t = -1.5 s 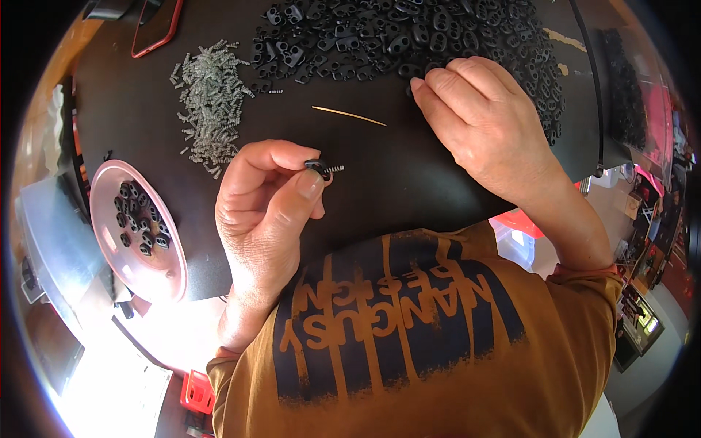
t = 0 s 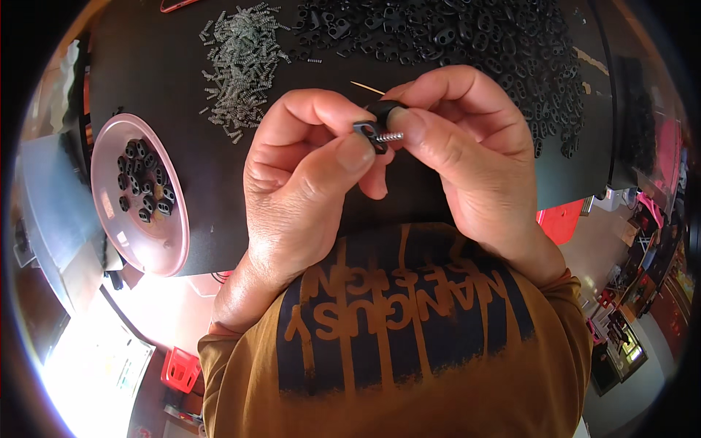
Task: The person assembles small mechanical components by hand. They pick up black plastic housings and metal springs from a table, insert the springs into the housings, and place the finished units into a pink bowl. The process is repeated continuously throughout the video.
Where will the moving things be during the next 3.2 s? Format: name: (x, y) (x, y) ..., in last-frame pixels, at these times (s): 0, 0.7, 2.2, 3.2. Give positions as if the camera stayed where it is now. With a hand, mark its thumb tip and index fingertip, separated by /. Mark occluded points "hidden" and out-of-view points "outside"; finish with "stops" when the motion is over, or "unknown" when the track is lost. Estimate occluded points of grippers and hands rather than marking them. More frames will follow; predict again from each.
black plastic cord-lock housing: (384, 111) (403, 110) (388, 116) (386, 154)
left hand: (357, 147)/(355, 121) (350, 142)/(347, 110) (369, 156)/(361, 87) (373, 186)/(360, 127)
right hand: (419, 126)/(409, 98) (437, 101)/(416, 85) (423, 136)/(408, 101) (407, 182)/(388, 125)

